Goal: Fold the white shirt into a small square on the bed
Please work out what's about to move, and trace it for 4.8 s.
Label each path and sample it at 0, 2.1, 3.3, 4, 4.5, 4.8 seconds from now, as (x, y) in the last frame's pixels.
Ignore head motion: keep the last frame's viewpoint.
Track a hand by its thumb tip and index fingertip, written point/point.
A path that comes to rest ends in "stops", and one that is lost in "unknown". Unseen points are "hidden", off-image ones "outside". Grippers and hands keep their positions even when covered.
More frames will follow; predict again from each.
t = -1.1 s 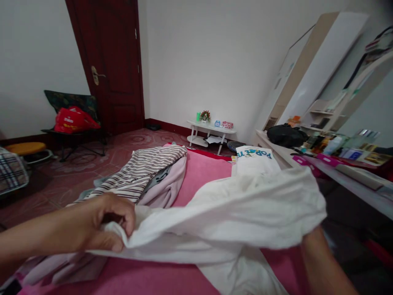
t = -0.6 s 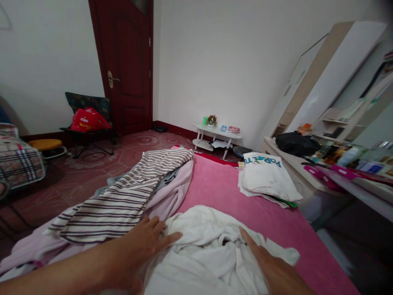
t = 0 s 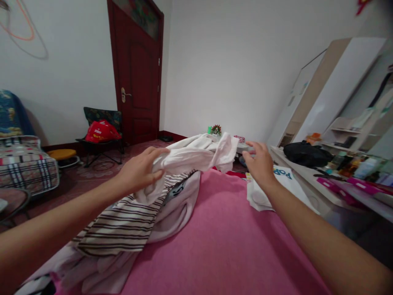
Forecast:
plain white shirt: (187, 157) (173, 177) stops
white Popeye print T-shirt: (281, 187) (276, 186) (270, 261) (281, 191) (233, 240) (231, 237)
left hand: (161, 171)/(168, 153) (223, 214)/(225, 206) outside/(278, 286) (202, 187)/(203, 185) (190, 264)/(204, 238) (195, 217)/(202, 200)
right hand: (244, 154)/(242, 146) (305, 211)/(306, 207) (257, 233)/(243, 216) (364, 226)/(351, 211) (280, 273)/(269, 268) (263, 248)/(257, 225)

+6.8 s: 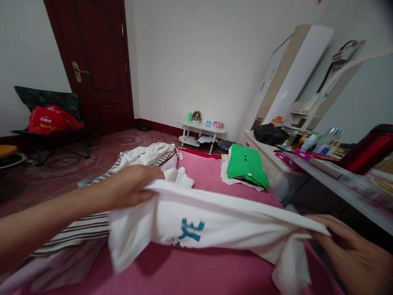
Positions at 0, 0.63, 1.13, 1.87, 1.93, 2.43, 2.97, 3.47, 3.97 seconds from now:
white Popeye print T-shirt: (209, 223) (198, 223) (158, 168) (152, 151) (142, 160) stops
green buttoned top: (247, 166) (247, 166) (247, 166) (247, 166) (247, 166) (247, 166) (243, 160) (198, 203) (223, 242)
left hand: (147, 206)/(153, 202) (148, 219)/(156, 209) (101, 148)/(104, 150) (161, 166)/(167, 153) (177, 175)/(181, 164) (197, 189)/(197, 182) (196, 188)/(196, 182) (200, 188)/(203, 185) outside

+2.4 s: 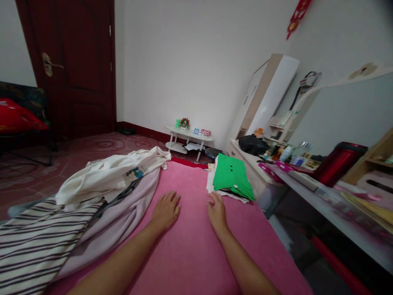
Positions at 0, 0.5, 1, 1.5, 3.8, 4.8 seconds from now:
green buttoned top: (233, 176) (228, 173) (169, 252) (205, 288) (163, 294) (102, 191)
left hand: (179, 205)/(180, 196) (179, 205)/(180, 196) (183, 205)/(186, 201) outside unknown
right hand: (211, 203)/(208, 195) (236, 186)/(234, 182) outside (230, 244)/(214, 235) (227, 252)/(216, 256) (175, 213)/(177, 201)

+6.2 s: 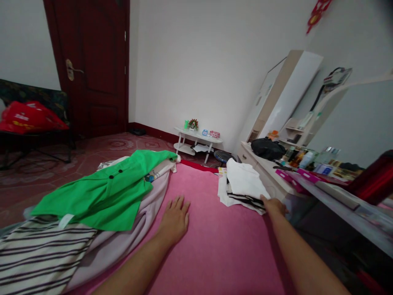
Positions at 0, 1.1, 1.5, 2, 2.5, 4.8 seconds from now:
white long-sleeved top: (246, 179) (179, 255) (202, 230) (197, 259) (172, 266) (227, 267)
left hand: (187, 213)/(190, 203) (183, 205)/(185, 200) (173, 194)/(172, 196) (142, 161)/(142, 164) (192, 185)/(191, 184) outside/(221, 253)
right hand: (263, 195)/(269, 200) (194, 233)/(198, 213) (240, 212)/(242, 211) (261, 259)/(263, 265) (196, 245)/(209, 202) unknown

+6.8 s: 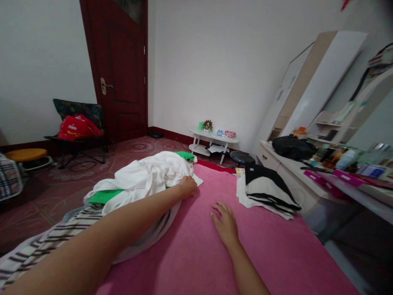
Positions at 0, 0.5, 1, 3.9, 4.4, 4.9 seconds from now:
white long-sleeved top: (150, 174) (156, 179) hidden (143, 182) stops
black and cream garment: (269, 186) (269, 186) (269, 186) (268, 188) (265, 186) (229, 241)
left hand: (198, 195)/(196, 190) (161, 145)/(158, 137) unknown
right hand: (214, 213)/(212, 207) (215, 212)/(212, 208) (216, 213)/(212, 208) (291, 205)/(294, 199) (283, 186)/(279, 188) outside

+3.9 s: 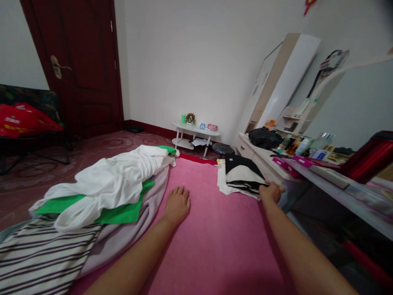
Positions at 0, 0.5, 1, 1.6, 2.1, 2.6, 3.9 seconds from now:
black and cream garment: (244, 175) (241, 173) (205, 230) (237, 265) (250, 199) (214, 238) outside
left hand: (189, 198)/(189, 191) (190, 197)/(189, 192) (184, 190)/(187, 190) outside (206, 210)/(210, 202) (199, 266)/(205, 232) outside
right hand: (262, 188)/(265, 182) (256, 172)/(253, 174) outside/(171, 293) (243, 209)/(243, 203) (286, 193)/(278, 186) (265, 201)/(272, 191) outside

